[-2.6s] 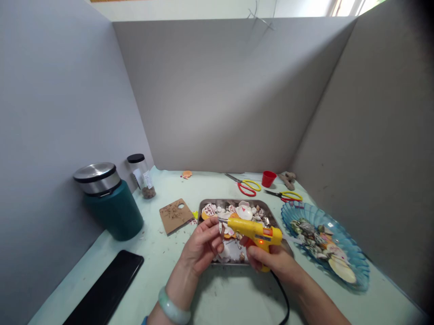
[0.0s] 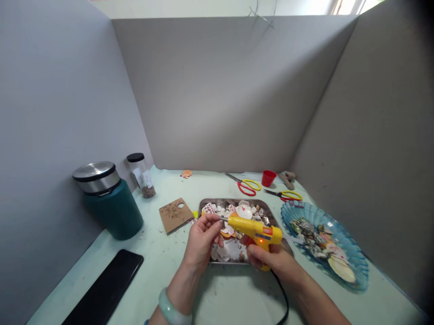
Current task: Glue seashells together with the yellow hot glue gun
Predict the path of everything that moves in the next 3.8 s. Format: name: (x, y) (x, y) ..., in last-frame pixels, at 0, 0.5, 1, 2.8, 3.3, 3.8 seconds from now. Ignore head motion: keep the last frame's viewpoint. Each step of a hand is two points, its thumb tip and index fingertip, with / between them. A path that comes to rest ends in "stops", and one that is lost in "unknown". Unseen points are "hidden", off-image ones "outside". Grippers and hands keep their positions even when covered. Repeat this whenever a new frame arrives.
left hand: (224, 221)/(219, 220) (217, 216)/(210, 218) (219, 219)/(216, 217) (219, 224)/(218, 218) stops

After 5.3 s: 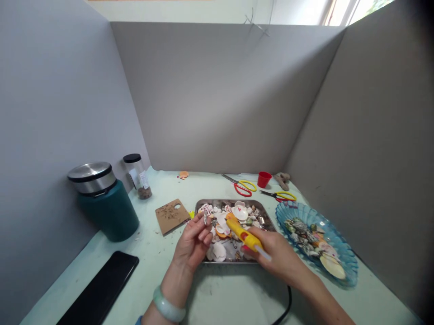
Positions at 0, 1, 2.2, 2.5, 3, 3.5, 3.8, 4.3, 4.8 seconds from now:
yellow hot glue gun: (247, 237) (234, 250) stops
brown and white seashell cluster: (207, 219) (212, 222) (217, 221) (217, 222) (216, 221) (216, 220) stops
small brown striped seashell: hidden hidden (222, 214) (222, 213) (219, 217) (219, 216) (219, 217) (220, 219) (234, 214)
left hand: (207, 219)/(205, 215) (213, 223)/(211, 217) (217, 219)/(218, 218) (217, 219)/(218, 220) (217, 218)/(217, 220) (217, 220)/(216, 220) (218, 220)/(216, 221) (218, 220)/(216, 221) (215, 219)/(211, 217)
right hand: (243, 246)/(247, 245) (234, 229)/(231, 229) (222, 212)/(225, 214) (221, 212)/(225, 214) (221, 217)/(223, 217) (223, 217)/(223, 218) (224, 218)/(224, 221) (224, 219)/(224, 223) (238, 216)/(235, 220)

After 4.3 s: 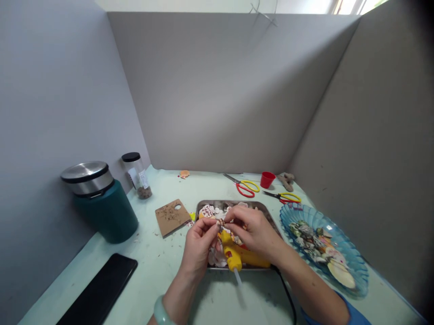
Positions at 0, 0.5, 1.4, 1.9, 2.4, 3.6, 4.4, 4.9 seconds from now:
small brown striped seashell: (223, 223) (237, 217) hidden hidden hidden hidden hidden hidden
small brown and white seashell: hidden hidden (234, 225) (225, 223) (221, 225) (220, 224) (230, 216) (230, 215)
right hand: (227, 223)/(227, 228) (242, 219)/(238, 223) (237, 226)/(234, 228) (226, 223)/(226, 224) (221, 223)/(225, 227) (220, 224)/(225, 229) (232, 216)/(229, 216) (233, 215)/(230, 218)

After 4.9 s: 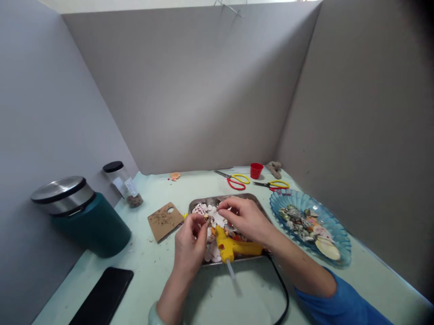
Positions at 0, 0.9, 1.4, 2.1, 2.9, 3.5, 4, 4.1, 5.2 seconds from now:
brown and white seashell cluster: (207, 220) (205, 217) (207, 219) (208, 220) (209, 216) (206, 219) (205, 220) (206, 220) (194, 217)
small brown and white seashell: (218, 211) (215, 217) (212, 215) (212, 222) (214, 216) (209, 220) (209, 220) (209, 220) hidden
left hand: (208, 225)/(205, 221) (207, 222)/(203, 216) (210, 221)/(207, 218) (209, 222)/(207, 219) (210, 220)/(207, 214) (206, 221)/(206, 220) (207, 221)/(205, 223) (209, 221)/(206, 223) (196, 218)/(192, 217)
right hand: (220, 210)/(217, 214) (217, 215)/(217, 220) (214, 215)/(217, 220) (214, 221)/(214, 225) (215, 214)/(216, 215) (211, 220)/(215, 222) (213, 221)/(210, 221) (212, 221)/(210, 223) (238, 257)/(232, 242)

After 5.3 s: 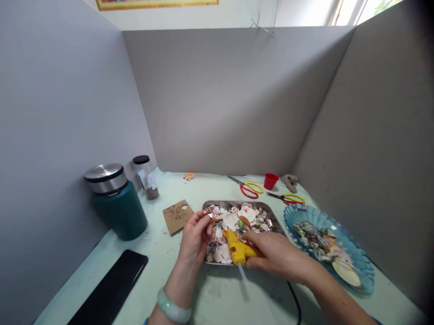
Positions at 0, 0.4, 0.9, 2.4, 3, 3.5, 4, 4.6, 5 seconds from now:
yellow hot glue gun: (240, 250) (263, 217) (280, 215) (262, 228) stops
brown and white seashell cluster: (211, 215) (213, 214) (215, 217) (221, 222) stops
left hand: (213, 215)/(208, 214) (216, 216)/(212, 216) (217, 217)/(212, 216) (225, 224)/(218, 222) stops
right hand: (249, 263)/(242, 245) (263, 222)/(256, 225) (274, 221)/(267, 227) (256, 236)/(252, 245) (256, 235)/(251, 245) (257, 237)/(251, 247) stops

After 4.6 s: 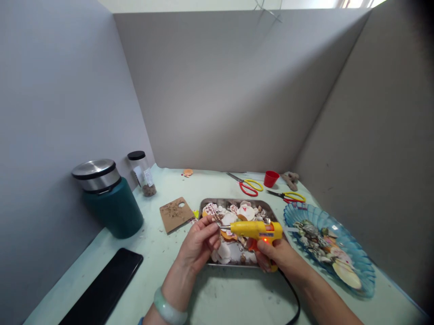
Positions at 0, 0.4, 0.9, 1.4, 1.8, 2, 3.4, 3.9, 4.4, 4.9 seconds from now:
yellow hot glue gun: (262, 232) (262, 232) (262, 232) (265, 236) (256, 260) stops
brown and white seashell cluster: (218, 220) (219, 221) (218, 221) (217, 222) (218, 222) (217, 223) (222, 226) (223, 223) (226, 227) (227, 226)
left hand: (221, 225)/(216, 220) (222, 225)/(217, 221) (221, 225)/(216, 221) (220, 225)/(216, 221) (221, 225)/(217, 220) (221, 226)/(216, 222) (223, 227)/(224, 224) (224, 226)/(222, 224) (228, 229)/(224, 226) (229, 229)/(224, 227)
right hand: (256, 240)/(252, 249) (256, 240)/(250, 248) (255, 240)/(250, 247) (271, 244)/(264, 231) (256, 235)/(252, 232) (239, 235)/(239, 236) (227, 233)/(228, 229) (236, 230)/(238, 230) (235, 232)/(233, 239) (241, 234)/(232, 236)

